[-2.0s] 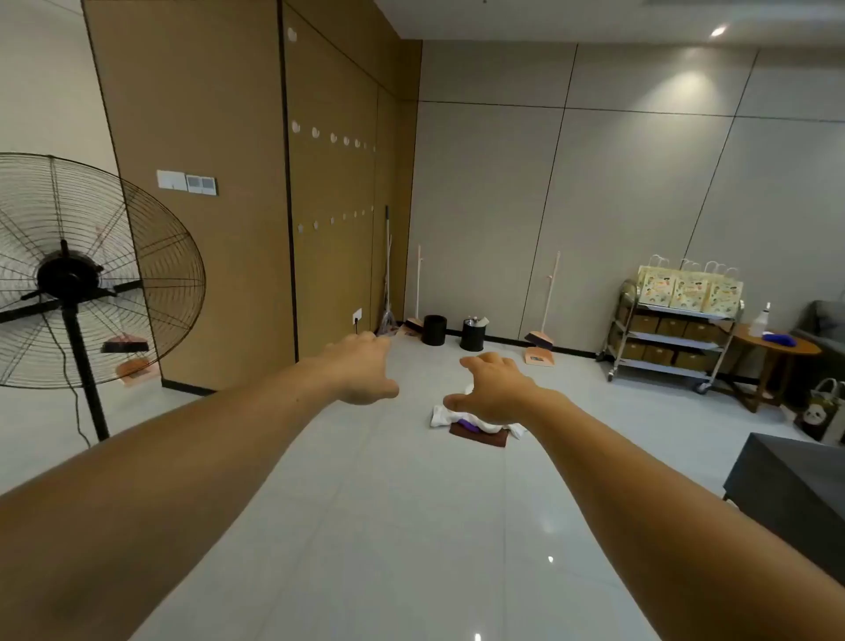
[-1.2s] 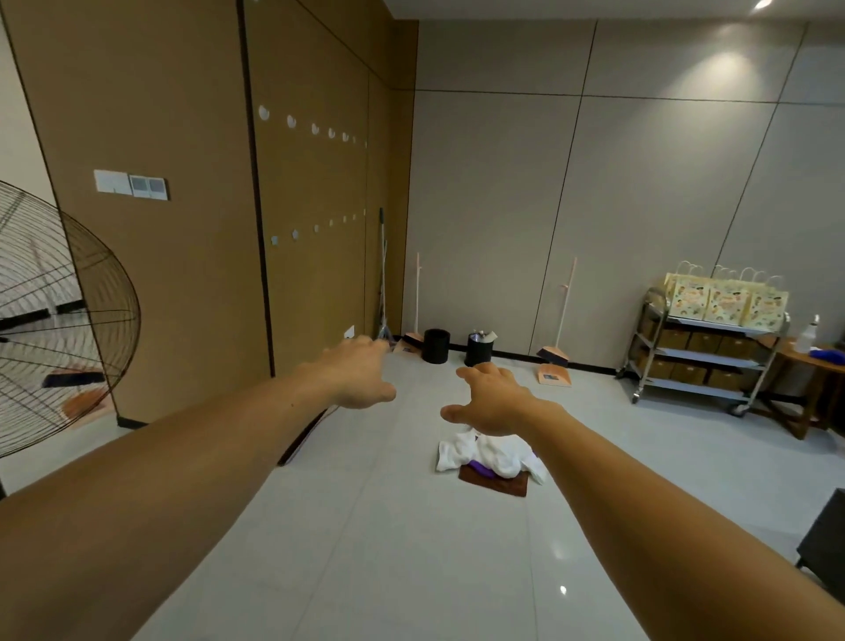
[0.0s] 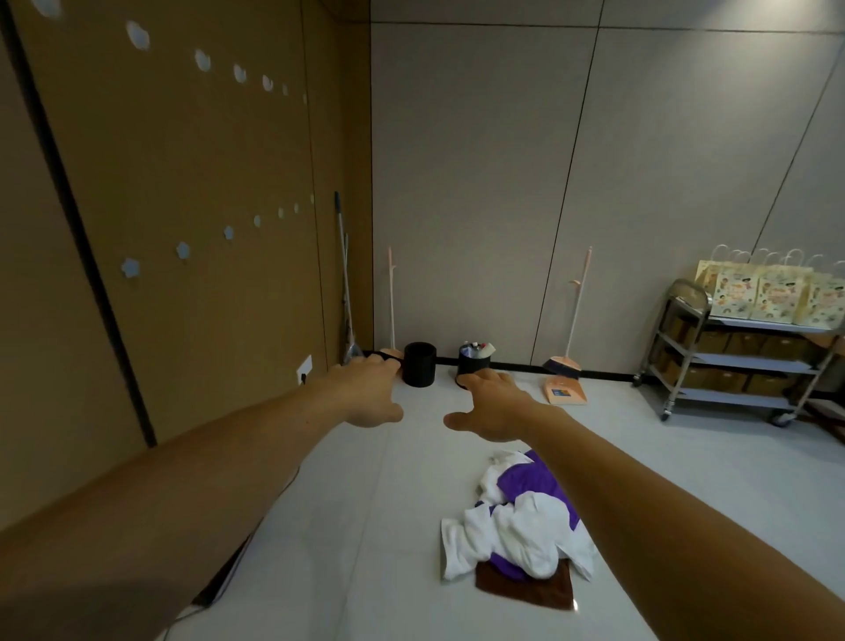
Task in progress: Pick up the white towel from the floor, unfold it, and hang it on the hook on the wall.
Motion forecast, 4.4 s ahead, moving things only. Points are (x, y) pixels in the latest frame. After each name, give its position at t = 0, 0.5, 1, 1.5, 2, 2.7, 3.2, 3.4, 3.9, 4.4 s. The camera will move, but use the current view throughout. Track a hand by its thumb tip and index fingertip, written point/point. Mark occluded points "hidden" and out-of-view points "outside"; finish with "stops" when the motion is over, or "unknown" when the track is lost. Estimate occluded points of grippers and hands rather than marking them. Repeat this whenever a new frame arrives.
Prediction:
large white towel: (466, 542) (466, 542) (466, 542) (466, 542) (466, 542) (468, 545) (482, 433) (489, 389) (476, 312) (447, 310)
left hand: (402, 410)/(398, 369) (420, 342)/(417, 316) (456, 348)/(460, 330) (481, 368)/(481, 359) (477, 419)/(477, 419) (467, 495)/(470, 494) (485, 422)/(482, 416) (483, 374)/(478, 368) (464, 285)/(465, 288) (423, 290)/(413, 313)
right hand: (442, 418)/(459, 375) (445, 353)/(458, 333) (471, 354)/(486, 345) (490, 374)/(502, 373) (485, 426)/(492, 432) (487, 512)/(484, 508) (489, 412)/(493, 416) (493, 387)/(504, 391) (486, 313)/(488, 316) (457, 265)/(443, 271)

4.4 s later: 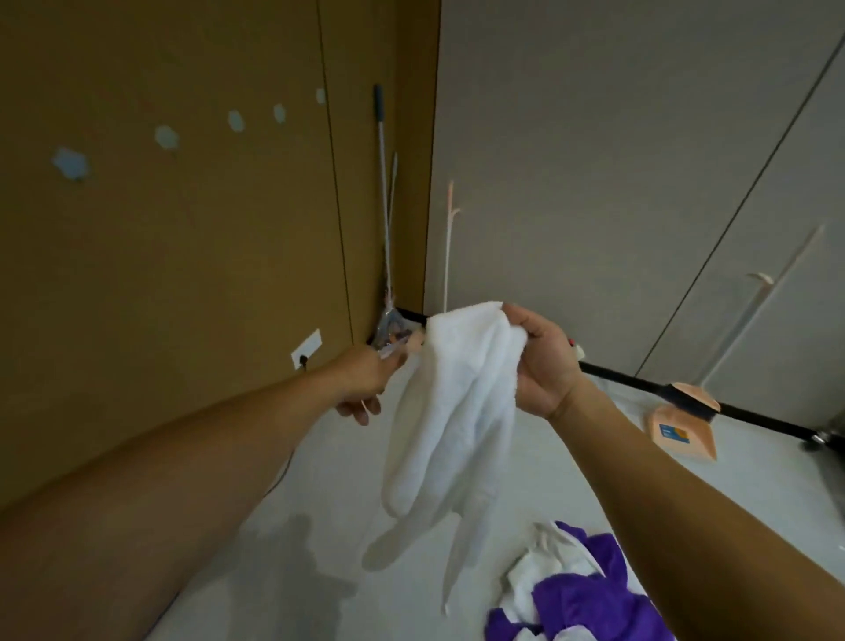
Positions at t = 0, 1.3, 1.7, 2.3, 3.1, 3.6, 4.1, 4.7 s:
large white towel: (452, 416) (186, 391) (188, 324) (107, 331) outside outside outside outside
left hand: (409, 347)/(380, 396) (29, 281)/(32, 299) outside/(13, 261) outside outside outside unknown
right hand: (496, 313)/(456, 321) (327, 272)/(346, 279) (302, 229)/(326, 206) (197, 203)/(211, 204) outside outside unknown

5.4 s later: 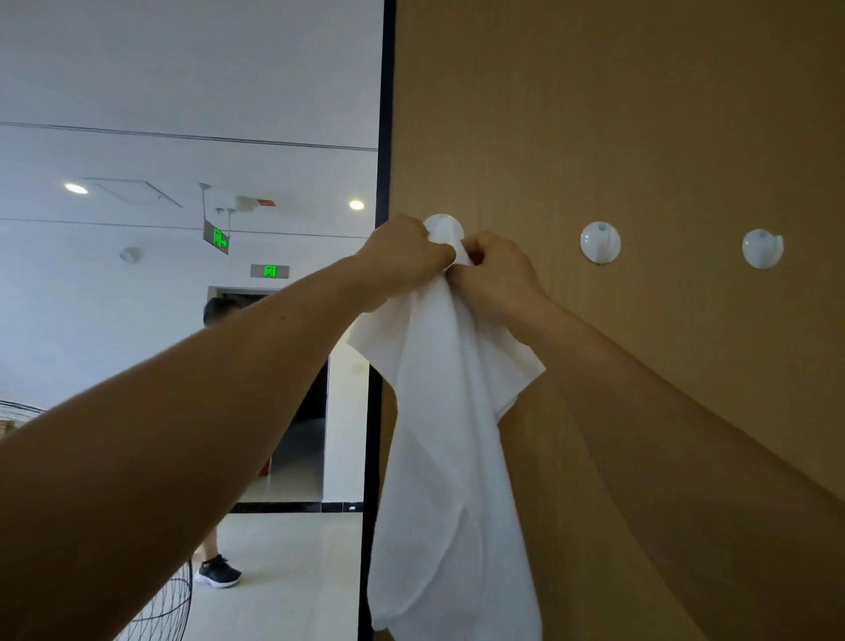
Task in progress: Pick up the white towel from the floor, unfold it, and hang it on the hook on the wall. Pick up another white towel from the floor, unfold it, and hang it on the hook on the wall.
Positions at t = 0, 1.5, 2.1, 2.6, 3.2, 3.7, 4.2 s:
large white towel: (446, 436) (439, 543) stops
left hand: (443, 251)/(427, 263) outside unknown
right hand: (446, 267)/(451, 256) outside unknown

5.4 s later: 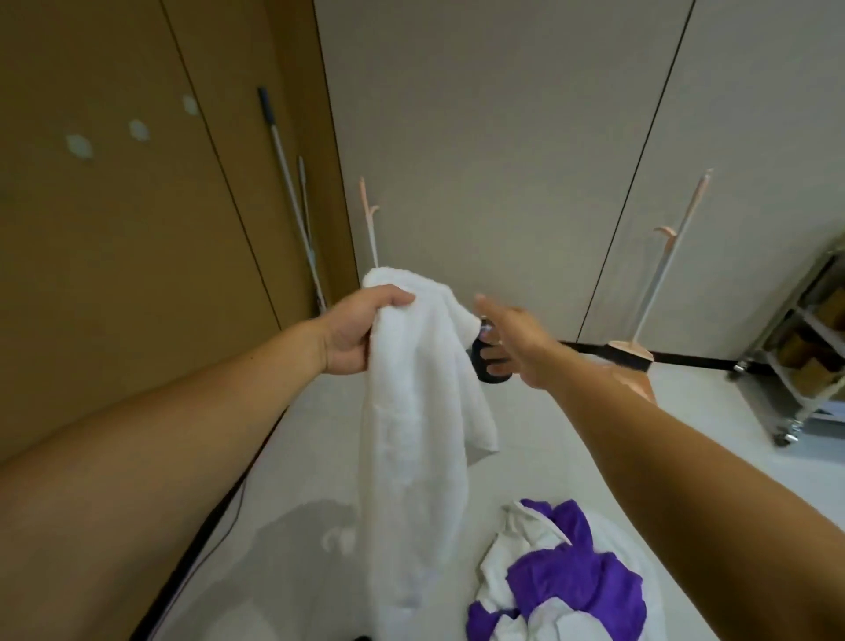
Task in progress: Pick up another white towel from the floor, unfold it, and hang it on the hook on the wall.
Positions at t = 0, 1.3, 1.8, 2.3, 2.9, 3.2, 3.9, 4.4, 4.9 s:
small white towel: (420, 430) (131, 482) (83, 509) (18, 536) outside outside outside outside outside
left hand: (414, 303)/(427, 312) outside unknown
right hand: (474, 297)/(475, 327) (174, 326)/(196, 323) (91, 385)/(114, 360) (5, 374)/(45, 362) outside outside outside outside outside

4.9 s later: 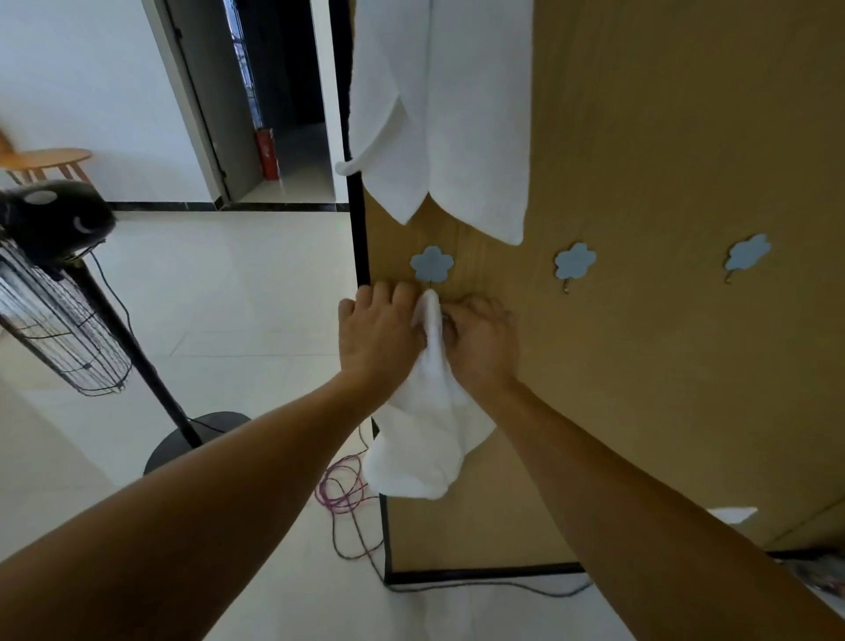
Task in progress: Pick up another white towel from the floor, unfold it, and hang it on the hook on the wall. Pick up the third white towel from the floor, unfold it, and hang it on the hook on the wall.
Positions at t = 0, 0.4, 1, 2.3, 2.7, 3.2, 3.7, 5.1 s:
small white towel: (425, 410) (425, 408) (436, 407) (461, 428) stops
left hand: (422, 312)/(405, 302) (438, 391)/(420, 342) (422, 376)/(412, 360) (452, 591)/(444, 524) outside unknown
right hand: (444, 321)/(441, 317) (433, 383)/(436, 358) (457, 368)/(461, 344) outside/(595, 600) unknown

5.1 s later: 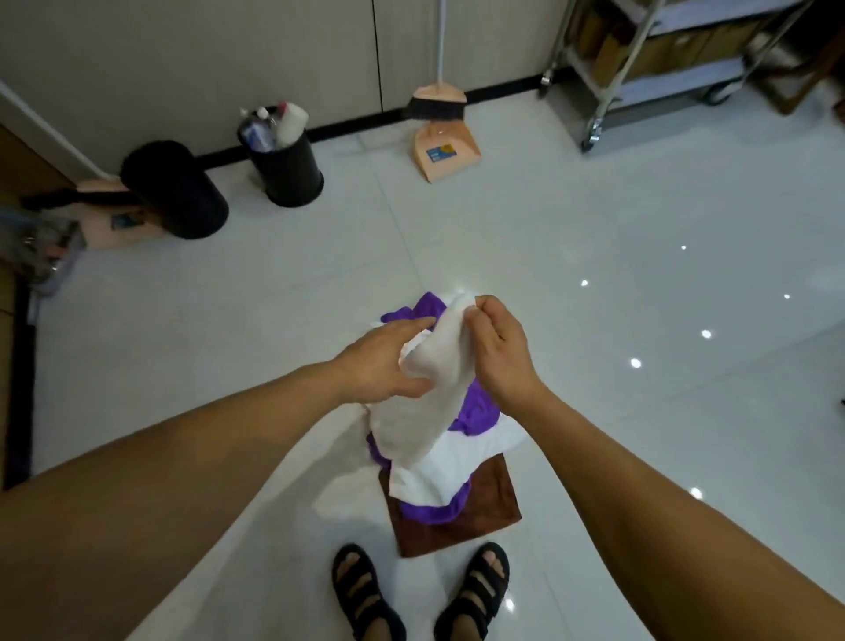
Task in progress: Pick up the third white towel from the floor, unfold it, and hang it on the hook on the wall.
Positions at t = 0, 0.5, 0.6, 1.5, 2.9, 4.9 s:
small white towel: (425, 383) (318, 311) (287, 235) outside outside outside
left hand: (433, 387)/(436, 330) outside/(267, 41) unknown
right hand: (470, 310)/(463, 327) (284, 98)/(318, 104) (56, 315)/(155, 153) unknown

